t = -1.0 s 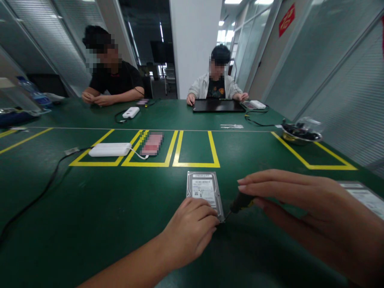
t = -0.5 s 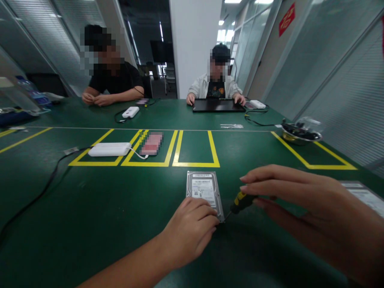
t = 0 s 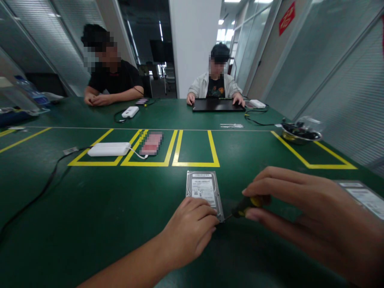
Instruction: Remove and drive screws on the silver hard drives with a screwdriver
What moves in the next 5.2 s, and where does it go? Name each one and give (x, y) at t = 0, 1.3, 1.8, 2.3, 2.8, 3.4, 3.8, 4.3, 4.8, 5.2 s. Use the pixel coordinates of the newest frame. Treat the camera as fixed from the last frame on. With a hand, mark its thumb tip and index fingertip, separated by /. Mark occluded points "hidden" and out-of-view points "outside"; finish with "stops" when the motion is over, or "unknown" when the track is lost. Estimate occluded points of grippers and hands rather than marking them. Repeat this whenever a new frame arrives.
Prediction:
black and yellow screwdriver: (243, 208) (241, 202) (241, 203) (242, 204) (241, 202) stops
right hand: (252, 207)/(246, 202) (259, 196)/(241, 192) (254, 200)/(243, 195) (256, 199)/(247, 190) (259, 198)/(244, 193) (255, 198)/(242, 192) (259, 198)/(248, 189) (256, 200)/(244, 195) (257, 195)/(242, 193) (257, 196)/(243, 192)

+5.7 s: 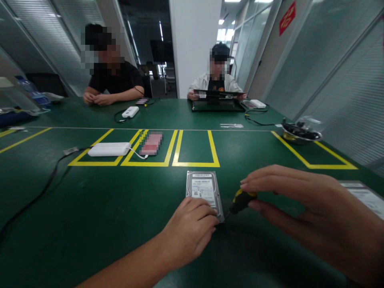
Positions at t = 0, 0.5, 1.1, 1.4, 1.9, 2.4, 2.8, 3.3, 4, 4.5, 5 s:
left hand: (214, 227)/(222, 225) (214, 227)/(221, 224) (214, 227)/(221, 225) (214, 227)/(222, 225) (214, 227)/(222, 224) (213, 226)/(222, 224) (215, 227)/(222, 224) (221, 221)/(222, 222) stops
right hand: (259, 198)/(245, 195) (258, 198)/(244, 192) (257, 197)/(245, 194) (258, 196)/(244, 192) (260, 195)/(243, 191) (260, 195)/(243, 191) (262, 196)/(243, 192) (259, 199)/(243, 196) (251, 199)/(249, 196) (254, 197)/(244, 195) (255, 195)/(243, 191)

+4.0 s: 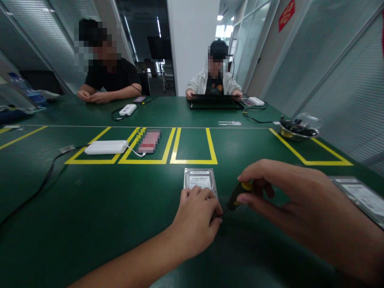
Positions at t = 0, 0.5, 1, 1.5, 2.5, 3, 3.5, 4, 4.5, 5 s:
black and yellow screwdriver: (236, 198) (234, 196) (232, 194) (232, 195) (235, 196) (236, 201) (236, 199) (235, 196) (235, 199) (253, 186)
right hand: (245, 194)/(244, 191) (248, 192)/(238, 190) (250, 190)/(238, 186) (247, 194)/(239, 189) (244, 193)/(243, 189) (231, 193)/(253, 200) (236, 193)/(240, 192) (237, 190)/(248, 195) (234, 195)/(245, 201) (256, 177)/(271, 178)

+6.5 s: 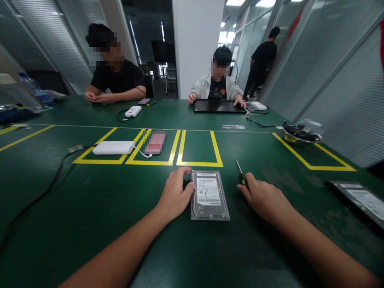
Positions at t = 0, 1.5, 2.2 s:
silver hard drive: (209, 194) (214, 207) (215, 200)
left hand: (190, 183)/(192, 171) (198, 217)/(199, 179) (197, 207)/(192, 172)
right hand: (241, 186)/(247, 184) (215, 234)/(211, 189) (217, 221)/(216, 181)

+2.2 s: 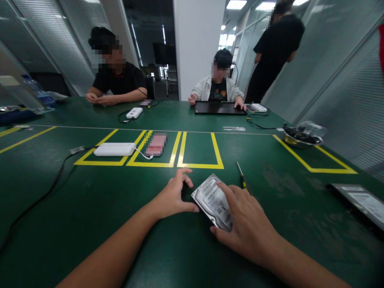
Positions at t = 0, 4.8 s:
silver hard drive on black tray: (363, 204) (321, 167)
left hand: (198, 209)/(192, 174) (227, 246)/(226, 240)
right hand: (218, 224)/(217, 184) (321, 175)/(323, 177)

